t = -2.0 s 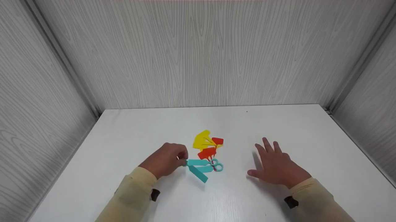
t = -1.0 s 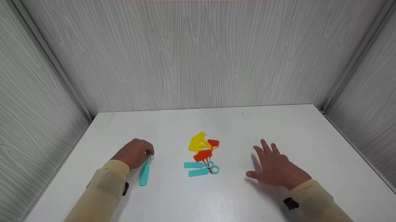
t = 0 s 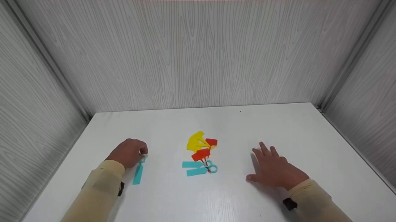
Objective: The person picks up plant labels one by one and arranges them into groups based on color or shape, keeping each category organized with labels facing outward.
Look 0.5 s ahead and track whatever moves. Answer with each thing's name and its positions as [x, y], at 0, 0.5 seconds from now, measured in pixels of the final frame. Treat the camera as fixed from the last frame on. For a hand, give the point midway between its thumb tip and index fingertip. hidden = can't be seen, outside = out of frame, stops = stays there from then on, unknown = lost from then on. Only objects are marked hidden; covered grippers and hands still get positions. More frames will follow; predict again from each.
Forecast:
left hand: [143, 152] [166, 150]

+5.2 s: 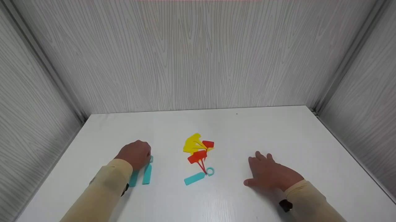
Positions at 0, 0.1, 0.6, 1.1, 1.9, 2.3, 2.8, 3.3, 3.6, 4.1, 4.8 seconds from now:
left hand: [147, 153] [147, 153] [147, 153] [147, 153] [151, 150] [167, 150] [181, 156] [190, 162] [199, 165] [207, 170] [210, 171]

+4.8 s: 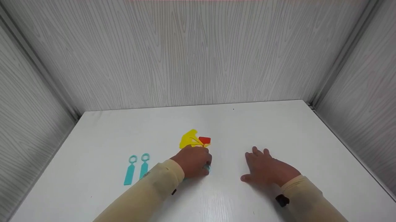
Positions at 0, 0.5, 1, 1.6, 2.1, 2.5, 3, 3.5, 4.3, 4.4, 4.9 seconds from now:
teal ring-top plant label: [193, 176] [192, 177] [187, 176] [167, 168] [159, 166] stops
left hand: [207, 167] [206, 166] [192, 159] [167, 150] [156, 148] [155, 147] [158, 159] stops

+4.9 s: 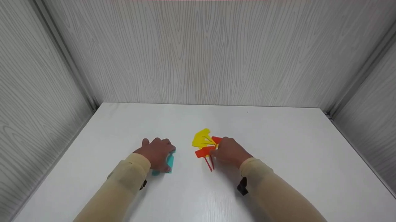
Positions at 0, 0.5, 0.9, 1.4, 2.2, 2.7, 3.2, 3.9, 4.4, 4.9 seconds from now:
red T-shaped plant label: [217, 141] [217, 142] [224, 142] [224, 155] [185, 177] [181, 180] stops
right hand: [213, 150] [216, 149] [223, 150] [224, 167] [185, 195] [180, 198] [178, 201] [178, 203] [188, 188] [197, 179]

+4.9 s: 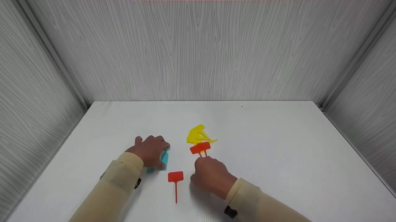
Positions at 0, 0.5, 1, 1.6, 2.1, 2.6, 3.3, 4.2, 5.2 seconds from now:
red T-shaped plant label: [196, 150] [196, 150] [196, 150] [197, 151] [197, 150] [195, 153] [193, 160] [194, 174] [194, 175]
right hand: [192, 175] [199, 167] [200, 161] [202, 160] [201, 161] [201, 163] [198, 170] [197, 190] [195, 190]

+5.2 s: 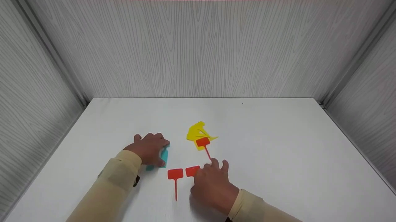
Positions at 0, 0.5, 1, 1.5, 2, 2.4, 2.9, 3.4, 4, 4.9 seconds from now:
red T-shaped plant label: [203, 143] [203, 143] [203, 143] [203, 143] [201, 144] [203, 144] [207, 153] [210, 163] [210, 170] [210, 171]
right hand: [195, 187] [203, 157] [206, 148] [206, 146] [206, 146] [206, 147] [210, 157] [213, 168] [212, 175] [211, 156]

